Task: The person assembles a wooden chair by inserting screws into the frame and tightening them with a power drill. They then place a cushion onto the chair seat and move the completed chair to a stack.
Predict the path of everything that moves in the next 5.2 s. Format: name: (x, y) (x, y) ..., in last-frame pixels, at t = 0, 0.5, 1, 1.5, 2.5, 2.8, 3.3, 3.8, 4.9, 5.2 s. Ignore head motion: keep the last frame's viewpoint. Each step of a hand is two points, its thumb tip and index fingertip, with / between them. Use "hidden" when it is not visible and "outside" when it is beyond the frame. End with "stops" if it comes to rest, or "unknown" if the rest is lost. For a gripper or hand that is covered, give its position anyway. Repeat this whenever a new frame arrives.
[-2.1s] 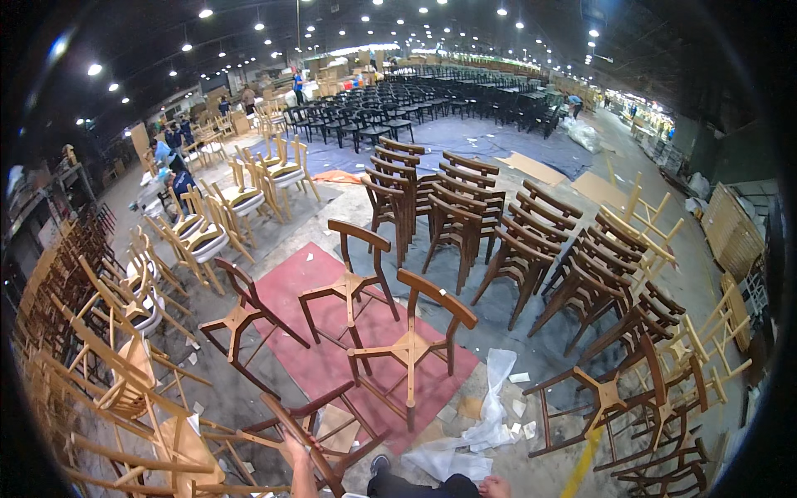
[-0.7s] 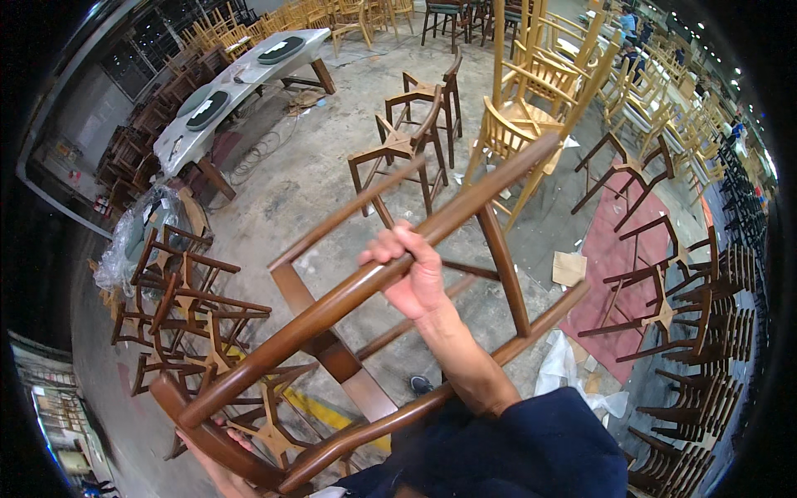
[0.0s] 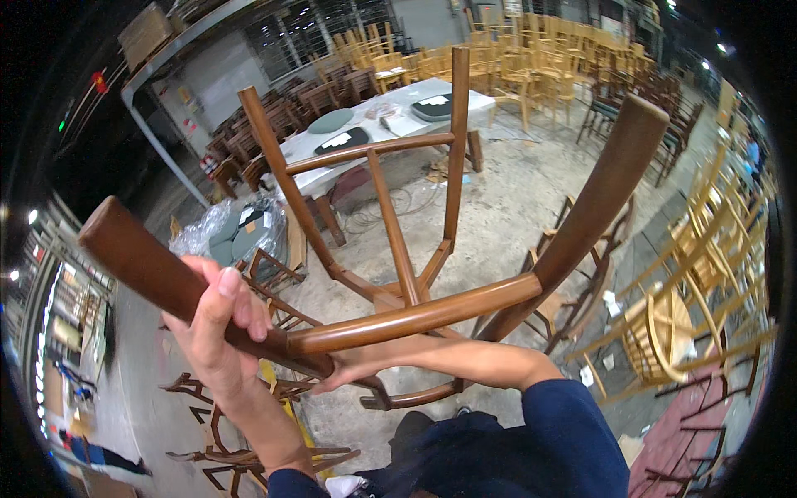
dark brown wooden chair frame: (401, 280) (275, 119) (326, 86) (324, 96) (327, 184) stops
left hand: (232, 277)/(217, 276) (320, 118)/(315, 125) (301, 100)/(298, 104) (298, 120)/(297, 124) (348, 144)/(353, 159) (381, 176)/(382, 186) (419, 287)/(416, 285) (569, 473)/(568, 472) unknown
right hand: (325, 387)/(313, 351) (424, 88)/(433, 89) (368, 70)/(372, 70) (352, 88)/(355, 87) (400, 223)/(405, 227) (397, 281)/(399, 284) (388, 390)/(390, 390) (409, 414)/(404, 414) outside unknown

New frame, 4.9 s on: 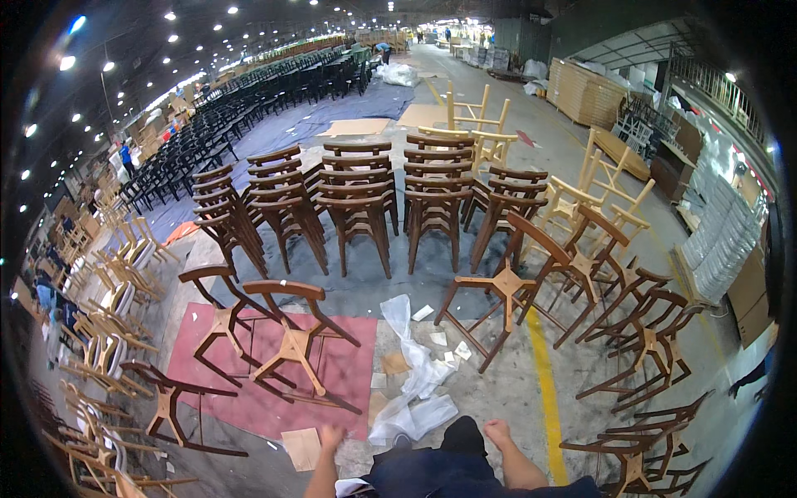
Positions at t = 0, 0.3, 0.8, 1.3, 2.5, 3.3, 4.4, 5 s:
dark brown wooden chair frame: (502, 289) (502, 289) (513, 279) (480, 299) (510, 379) outside hidden hidden
left hand: (348, 420)/(347, 426) (366, 313)/(365, 317) (458, 385)/(460, 392) (432, 354)/(432, 359) (541, 373)/(542, 376) unknown
right hand: (482, 427)/(483, 426) (519, 352)/(519, 351) (542, 227)/(550, 221) (495, 279)/(493, 274) (577, 398)/(578, 402) (683, 430)/(674, 424) unknown

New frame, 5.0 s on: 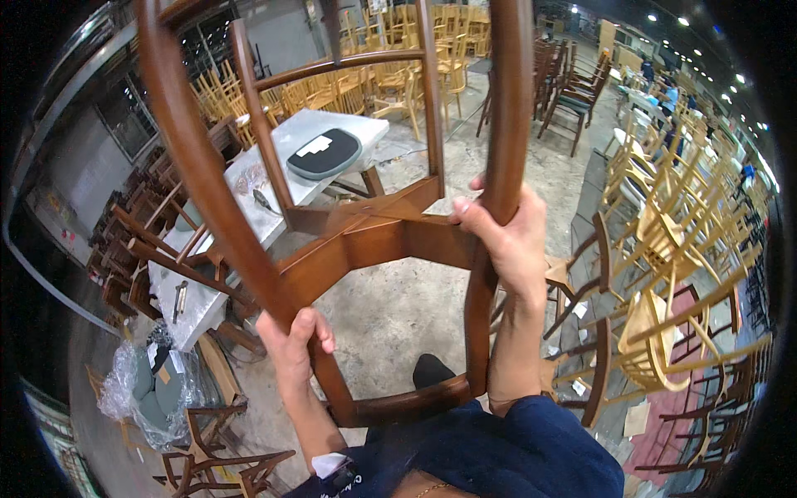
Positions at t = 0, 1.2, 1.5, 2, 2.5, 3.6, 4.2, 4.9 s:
dark brown wooden chair frame: (374, 218) (319, 101) (322, 115) (327, 121) (325, 131) stops
handful of brass screws: hidden hidden hidden hidden hidden (264, 178) (273, 166) (282, 164)
left hand: (304, 306)/(310, 309) (295, 106)/(295, 109) (303, 133)/(300, 133) (332, 134)/(327, 134) (293, 163)/(291, 163) (263, 176)/(262, 177) (269, 162)/(270, 163) (279, 161)/(282, 163)
right hand: (460, 202)/(476, 189) (344, 82)/(345, 82) (350, 103)/(352, 101) (362, 104)/(363, 107) (372, 102)/(379, 100) (359, 167)/(362, 173) (280, 161)/(281, 167) (302, 150)/(305, 152)

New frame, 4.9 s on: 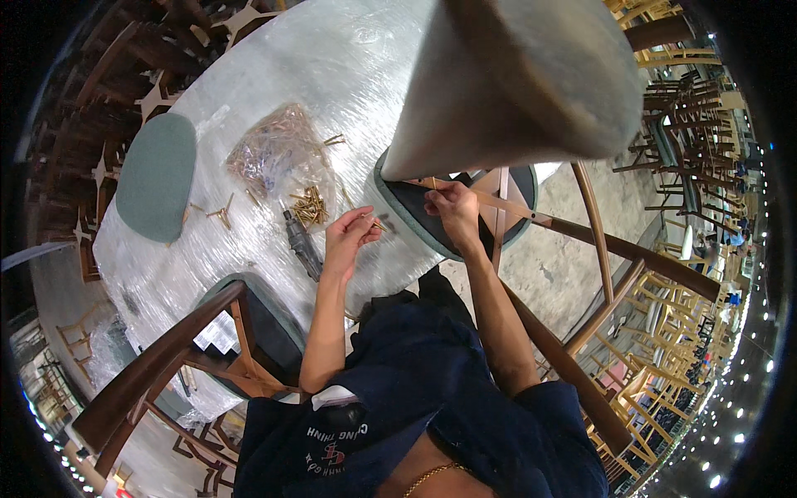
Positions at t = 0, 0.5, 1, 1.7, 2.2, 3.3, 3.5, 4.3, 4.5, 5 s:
handful of brass screws: (377, 224) (377, 226) (444, 255) (409, 235) (505, 112) hidden hidden hidden hidden hidden
left hand: (371, 217)/(372, 209) (369, 219)/(367, 213) (443, 254)/(441, 246) (408, 240)/(411, 233) (510, 115)/(506, 112) (351, 204)/(351, 196) (420, 230)/(420, 228) (542, 206)/(537, 206) (541, 210)/(539, 209) (536, 207)/(532, 203)
right hand: (432, 190)/(432, 187) (433, 180)/(433, 171) (443, 267)/(444, 253) (496, 244)/(505, 235) (466, 281)/(489, 257) (453, 308)/(454, 296) (476, 320)/(475, 315) (506, 315)/(501, 311) (506, 307)/(500, 302) (503, 313)/(494, 308)

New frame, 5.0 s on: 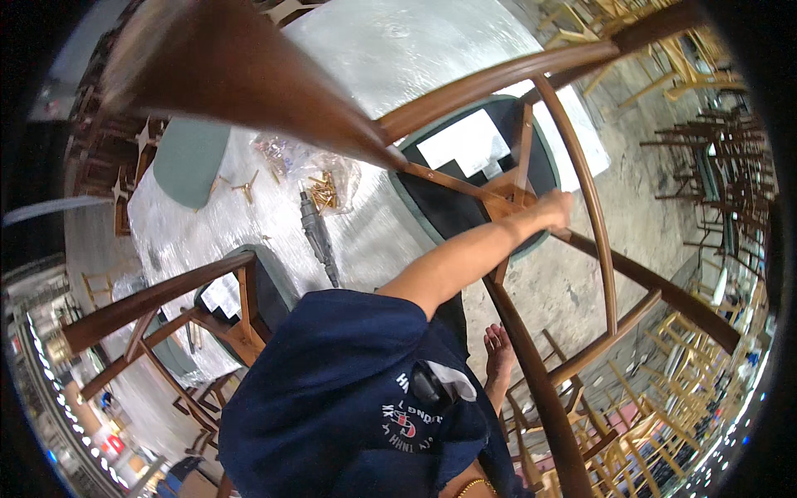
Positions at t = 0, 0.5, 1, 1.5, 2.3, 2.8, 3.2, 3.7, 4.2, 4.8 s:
handful of brass screws: hidden hidden (337, 183) (308, 179) (373, 224) (346, 350) (284, 399) (248, 362) stops
left hand: (557, 221)/(555, 217) (430, 203)/(429, 204) (338, 185)/(338, 173) (306, 180)/(305, 176) (369, 221)/(376, 220) (340, 347)/(345, 344) (275, 402)/(275, 397) (251, 366)/(249, 363) stops
right hand: (507, 328)/(500, 321) (490, 335)/(489, 331) (485, 328)/(483, 324) (398, 253)/(401, 245) (388, 213)/(367, 219) (372, 310)/(372, 304) (272, 354)/(270, 347) (286, 352)/(279, 351) (248, 368)/(251, 358) (246, 359)/(247, 357)

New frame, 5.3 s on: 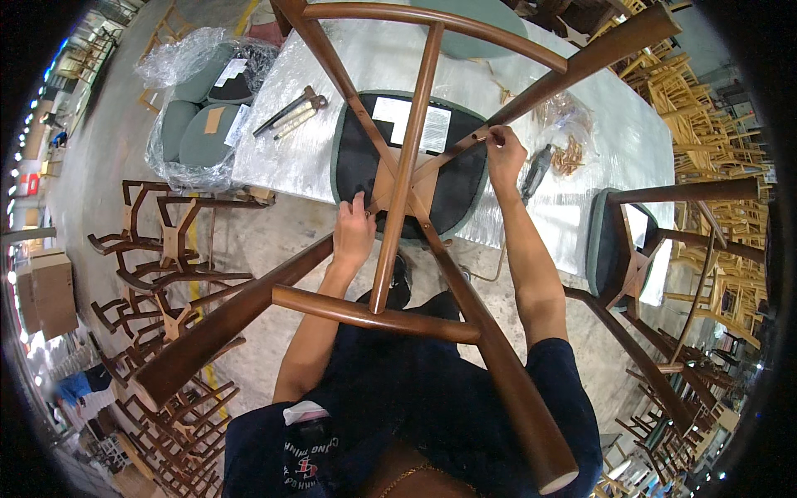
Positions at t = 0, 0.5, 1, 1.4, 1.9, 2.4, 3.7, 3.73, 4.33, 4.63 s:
handful of brass screws: (370, 209) (363, 152) (358, 111) (359, 113) hidden hidden hidden hidden hidden hidden
left hand: (364, 209)/(365, 196) (356, 138)/(347, 134) (357, 103)/(355, 96) (367, 109)/(362, 105) (363, 244)/(339, 215) (348, 227)/(346, 183) (348, 236)/(354, 191) (348, 239)/(352, 193) (421, 247)/(425, 248) (519, 302)/(518, 279)
right hand: (489, 132)/(492, 124) (477, 134)/(477, 127) (475, 233)/(486, 208) (427, 258)/(457, 213) (445, 258)/(459, 213) (419, 261)/(459, 222) (479, 250)/(469, 246) (477, 248)/(467, 246) (483, 365)/(480, 363) (561, 347)/(560, 346)

